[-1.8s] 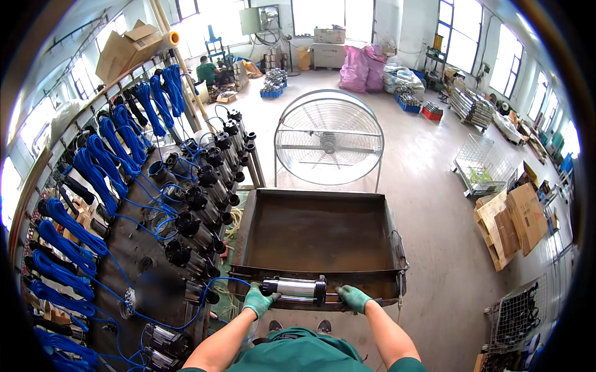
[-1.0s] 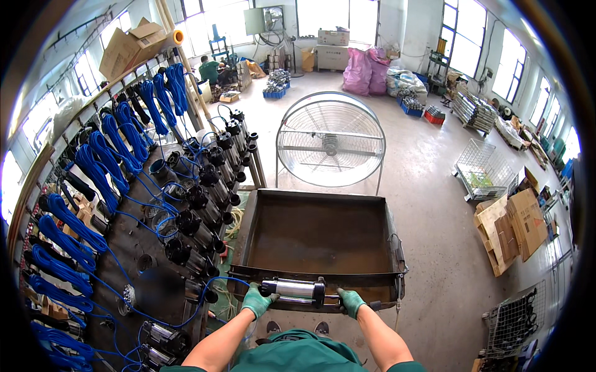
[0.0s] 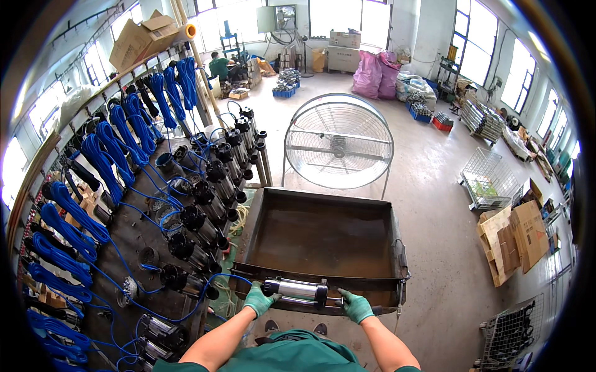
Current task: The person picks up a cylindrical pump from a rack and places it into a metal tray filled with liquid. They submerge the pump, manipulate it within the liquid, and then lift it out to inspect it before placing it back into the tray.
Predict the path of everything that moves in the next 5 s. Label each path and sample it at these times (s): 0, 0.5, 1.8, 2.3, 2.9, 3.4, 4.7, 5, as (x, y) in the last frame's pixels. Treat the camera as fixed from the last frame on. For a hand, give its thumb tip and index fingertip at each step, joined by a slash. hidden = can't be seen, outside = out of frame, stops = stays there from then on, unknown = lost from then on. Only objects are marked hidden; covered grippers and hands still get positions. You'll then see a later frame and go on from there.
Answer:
metal air nozzle with yellowish hose: (399, 310) (399, 310) (362, 317) (351, 317) (352, 317) (402, 308) (372, 303) (372, 303)
left hand: (280, 296)/(263, 287) (280, 295)/(265, 287) (272, 296)/(257, 284) (275, 297)/(258, 285) (275, 297)/(259, 285) (274, 298)/(260, 285) (230, 275)/(235, 268) (235, 274)/(237, 270)
right hand: (338, 304)/(340, 291) (337, 301)/(340, 293) (358, 295)/(354, 297) (351, 296)/(347, 298) (351, 297)/(347, 298) (401, 286)/(405, 287) (322, 289)/(320, 286) (323, 286)/(321, 284)

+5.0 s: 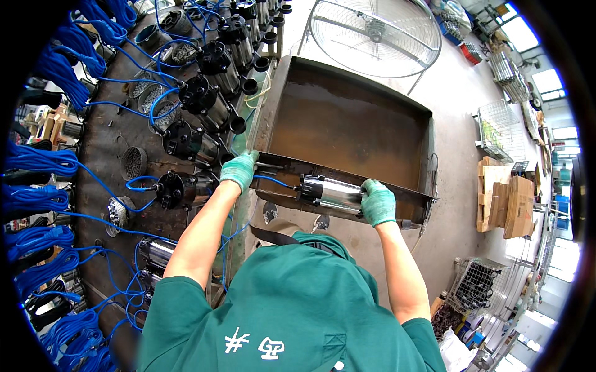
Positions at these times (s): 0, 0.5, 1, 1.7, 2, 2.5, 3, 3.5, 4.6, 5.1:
long metal T-handle fitting: (264, 166) (269, 164) (280, 179) (280, 180) (279, 183) (279, 182) (281, 182) (282, 182) (278, 180) (277, 181)
left hand: (253, 163)/(255, 157) (265, 164)/(263, 157) (267, 171)/(268, 173) (272, 182)/(276, 173) (272, 187)/(277, 180) (273, 187)/(276, 177) (271, 189)/(278, 175) (275, 184)/(280, 174) (267, 170)/(265, 184) (269, 185)/(272, 175)

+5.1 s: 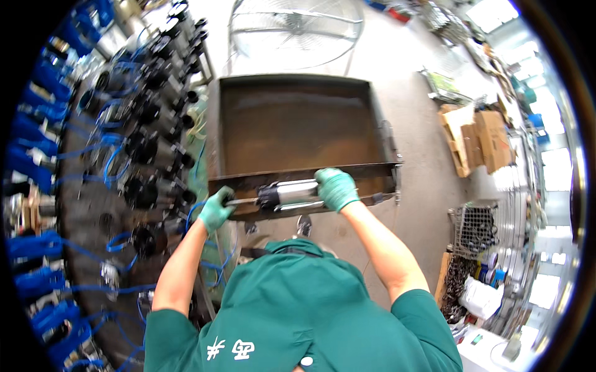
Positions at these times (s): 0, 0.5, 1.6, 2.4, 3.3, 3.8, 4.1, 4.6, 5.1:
steel cylindrical pump with black ends and blue cable: (295, 193) (295, 194) (295, 195) (295, 194) (294, 194) (295, 193) (310, 193) stops
metal air nozzle with yellowish hose: (398, 196) (398, 196) (398, 196) (398, 196) (398, 196) (398, 196) (394, 191) (368, 171) (262, 181)
left hand: (233, 209)/(233, 197) (231, 190)/(238, 203) (240, 211)/(234, 200) (236, 210)/(238, 208) (237, 201)/(238, 202) (224, 199)/(223, 192) (203, 219)/(201, 215) (287, 196)/(279, 180) (231, 147)/(253, 150)
right hand: (319, 186)/(320, 182) (323, 182)/(322, 180) (323, 182)/(322, 180) (322, 182)/(322, 181) (325, 181)/(324, 181) (315, 184)/(319, 178) (386, 179)/(390, 180) (364, 192)/(362, 190) (352, 230)/(352, 221)

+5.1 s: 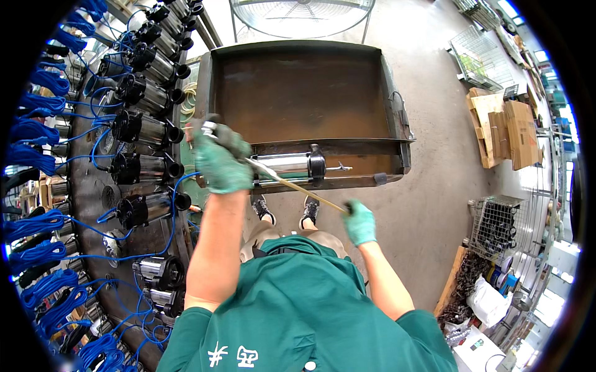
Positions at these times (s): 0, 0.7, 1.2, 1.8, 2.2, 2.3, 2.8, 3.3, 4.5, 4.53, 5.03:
steel cylindrical pump with black ends and blue cable: (287, 167) (271, 168) (273, 168) (274, 168) (276, 169) (276, 169) (283, 167) (283, 167) (308, 154) (313, 148) (318, 114)
metal air nozzle with yellowish hose: (237, 153) (203, 202) (202, 201) (202, 201) (201, 203) (198, 203) (249, 137) (412, 179) hidden hidden hidden
long metal T-handle fitting: (214, 176) (213, 175) (213, 174) (210, 171) (210, 172) (209, 171) (221, 173) (236, 175) (231, 151) (235, 142) (262, 109)
left hand: (190, 121)/(214, 123) (194, 171)/(200, 177) (201, 170)/(205, 177) (202, 171)/(207, 177) (203, 171)/(206, 178) (199, 170)/(203, 177) (221, 103)/(234, 98) (339, 180)/(342, 175) (198, 193)/(197, 182) (199, 194)/(199, 187) (239, 130)/(235, 129)
right hand: (347, 212)/(347, 202) (315, 180)/(321, 150) (320, 181)/(321, 152) (321, 181)/(321, 153) (320, 181)/(321, 153) (318, 183)/(317, 150) (366, 216)/(360, 194) (410, 193)/(413, 194) (354, 142)/(349, 138) (362, 138)/(356, 135) (342, 105)/(343, 99)

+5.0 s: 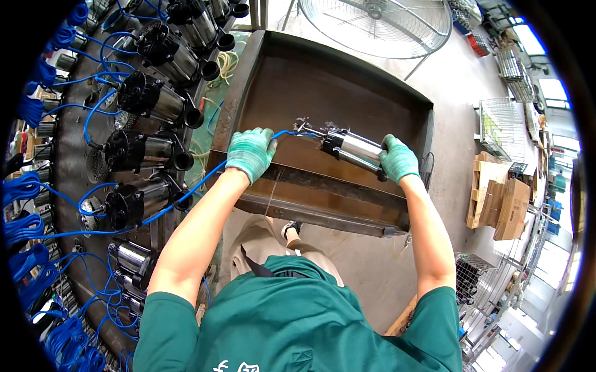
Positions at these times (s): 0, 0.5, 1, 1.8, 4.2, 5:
steel cylindrical pump with black ends and blue cable: (357, 152) (332, 142) stops
long metal T-handle fitting: (308, 129) (286, 126) (280, 130) stops
left hand: (273, 141)/(268, 137) (272, 142)/(264, 145) (268, 143)/(260, 145) (262, 138)/(254, 140) (260, 138)/(251, 140) unknown
right hand: (384, 153)/(386, 147) (359, 144)/(362, 135) (369, 155)/(373, 149) (401, 170)/(401, 178) unknown

